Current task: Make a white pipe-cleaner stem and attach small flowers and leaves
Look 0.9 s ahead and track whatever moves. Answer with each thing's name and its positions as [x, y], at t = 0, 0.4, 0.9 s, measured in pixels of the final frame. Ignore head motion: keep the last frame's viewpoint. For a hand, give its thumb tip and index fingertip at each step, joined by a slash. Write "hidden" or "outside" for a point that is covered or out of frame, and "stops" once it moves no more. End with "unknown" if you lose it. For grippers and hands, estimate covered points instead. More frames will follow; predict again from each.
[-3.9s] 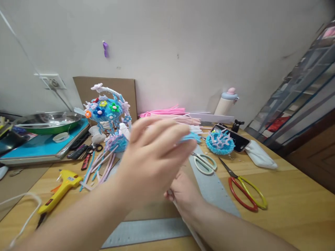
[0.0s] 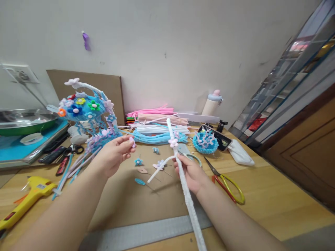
white pipe-cleaner stem with flowers: [180, 166] [158, 171] [182, 165]
small pink pipe-cleaner bud: [132, 143] [105, 155] [93, 163]
left hand: [137, 142]/[135, 140] [112, 155]/[110, 154] [102, 159]/[97, 158]
right hand: [177, 154]/[176, 156] [156, 158]/[155, 159] [175, 148]/[174, 149]

